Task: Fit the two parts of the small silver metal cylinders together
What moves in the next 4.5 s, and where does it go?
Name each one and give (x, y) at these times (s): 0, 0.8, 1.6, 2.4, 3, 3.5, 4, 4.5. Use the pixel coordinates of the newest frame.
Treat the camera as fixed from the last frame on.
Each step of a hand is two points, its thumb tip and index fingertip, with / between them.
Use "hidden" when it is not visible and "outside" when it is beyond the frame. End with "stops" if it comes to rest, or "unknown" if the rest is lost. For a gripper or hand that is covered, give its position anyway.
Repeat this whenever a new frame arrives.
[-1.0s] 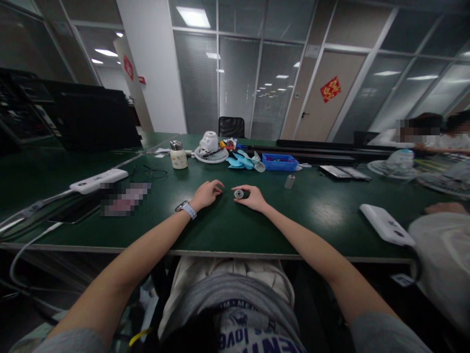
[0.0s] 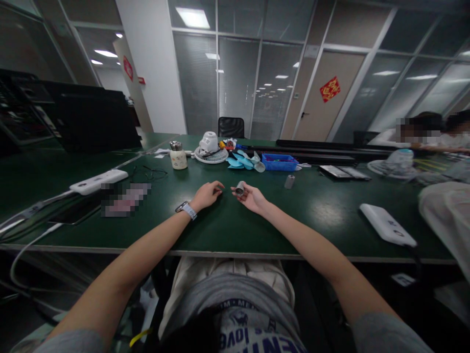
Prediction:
right hand: (242, 184)/(238, 185) (249, 185)/(240, 186) (246, 183)/(238, 186) (247, 181)/(238, 183) (235, 194)/(240, 182) (231, 200)/(236, 186) (236, 206)/(235, 191) (234, 200)/(239, 191)

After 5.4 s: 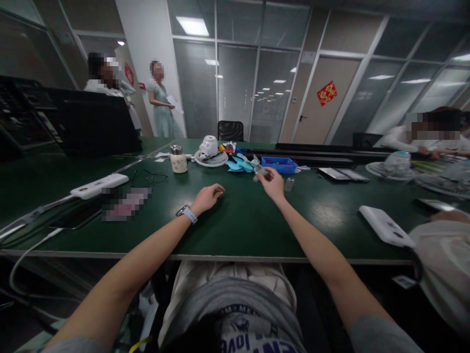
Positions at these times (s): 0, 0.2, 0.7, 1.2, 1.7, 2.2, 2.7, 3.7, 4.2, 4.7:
small silver metal cylinder: (260, 175) (301, 174) (303, 185) stops
small silver metal cylinder: (289, 184) (289, 184) (289, 184) (289, 184) (289, 184) (289, 184) (289, 184) (291, 184) (238, 191) (236, 195)
left hand: (222, 193)/(224, 191) (221, 190)/(223, 190) (218, 191)/(223, 189) (217, 193)/(223, 190) (211, 193)/(216, 190) (210, 192)/(214, 190) (211, 193)/(215, 190) (213, 194)/(216, 191) (231, 191)/(235, 186) (230, 191)/(234, 191)
right hand: (259, 176)/(263, 170) (295, 174)/(302, 170) (299, 186)/(305, 182) (299, 177)/(307, 163) (218, 199)/(218, 195) (294, 171)/(289, 169) (307, 179)/(305, 177) (284, 180)/(293, 181) (228, 196)/(233, 193) (226, 201)/(231, 195)

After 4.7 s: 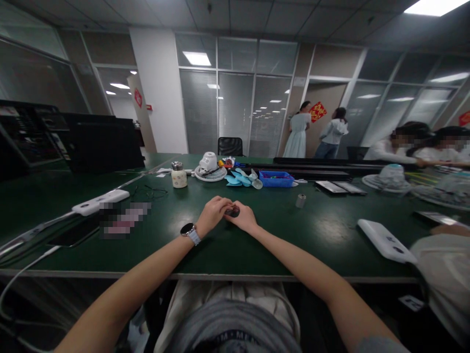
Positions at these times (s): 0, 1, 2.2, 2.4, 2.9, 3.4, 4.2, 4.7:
small silver metal cylinder: (233, 211) (240, 207) (259, 192) (287, 189) (288, 193) (289, 198) stops
left hand: (228, 206)/(232, 206) (221, 203)/(219, 198) (221, 201)/(218, 194) (220, 201)/(217, 193) (217, 198)/(214, 191) (211, 195)/(208, 189) (214, 197)/(211, 192) (215, 198)/(212, 193)
right hand: (224, 216)/(229, 210) (240, 202)/(237, 204) (254, 196)/(258, 189) (283, 188)/(289, 184) (282, 194)/(286, 184) (218, 215)/(218, 213) (290, 192)/(290, 192) (291, 190)/(291, 190)

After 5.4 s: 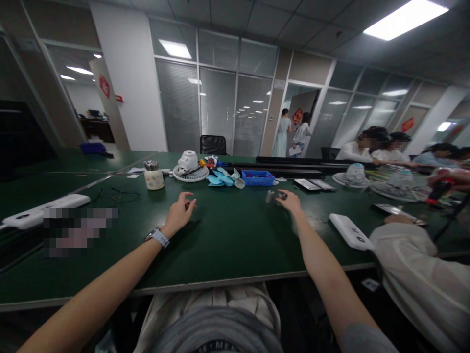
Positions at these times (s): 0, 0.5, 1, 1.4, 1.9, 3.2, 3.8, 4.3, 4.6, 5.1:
small silver metal cylinder: (281, 198) (254, 195) (217, 208) (214, 213) (218, 211) (220, 208) (222, 208) (225, 205) (221, 211) (219, 209)
left hand: (197, 201)/(194, 195) (200, 203)/(198, 197) (213, 209)/(213, 198) (213, 204)/(209, 200) (205, 215)/(202, 207) (199, 205)/(197, 200) stops
right hand: (277, 198)/(279, 191) (249, 196)/(254, 183) (209, 217)/(210, 200) (206, 220)/(209, 211) (212, 218)/(216, 210) (222, 207)/(220, 206) (223, 203)/(221, 204) (219, 211)/(225, 205) (222, 216)/(222, 209) (220, 215)/(217, 205)

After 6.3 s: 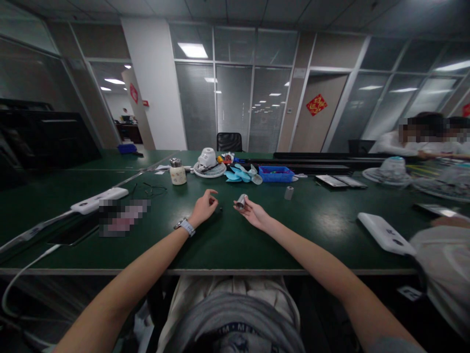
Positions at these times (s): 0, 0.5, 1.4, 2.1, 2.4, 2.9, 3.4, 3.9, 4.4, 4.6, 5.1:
small silver metal cylinder: (242, 202) (241, 204) (237, 206) (237, 206) (237, 206) (239, 206) (239, 206) (240, 207) (248, 197) (268, 195) (284, 194)
right hand: (245, 198)/(240, 198) (244, 199)/(239, 199) (235, 206)/(237, 200) (236, 205)/(238, 200) (234, 207)/(237, 199) (234, 213)/(236, 200) (234, 214)/(236, 201) (235, 211)/(238, 201) (244, 202)/(247, 192) (264, 196)/(268, 189) (278, 195)/(283, 190)

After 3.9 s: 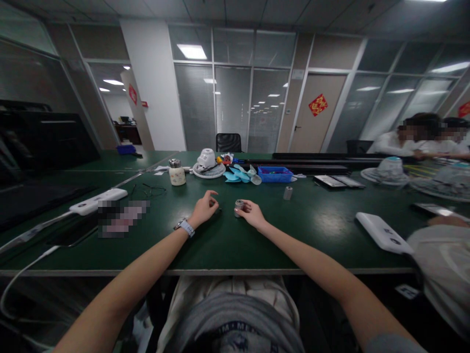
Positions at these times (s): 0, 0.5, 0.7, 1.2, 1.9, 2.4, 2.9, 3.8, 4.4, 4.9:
small silver metal cylinder: (239, 207) (247, 197) (267, 195) (283, 194) (293, 194) (302, 193) hidden hidden (303, 194) (260, 188)
right hand: (234, 211)/(237, 201) (244, 202)/(246, 192) (263, 196)/(267, 190) (277, 195)/(282, 190) (281, 191)/(292, 182) (214, 221)/(213, 213) (273, 188)/(274, 181) (284, 192)/(285, 186) (298, 194)/(304, 193) (255, 190)/(261, 186)

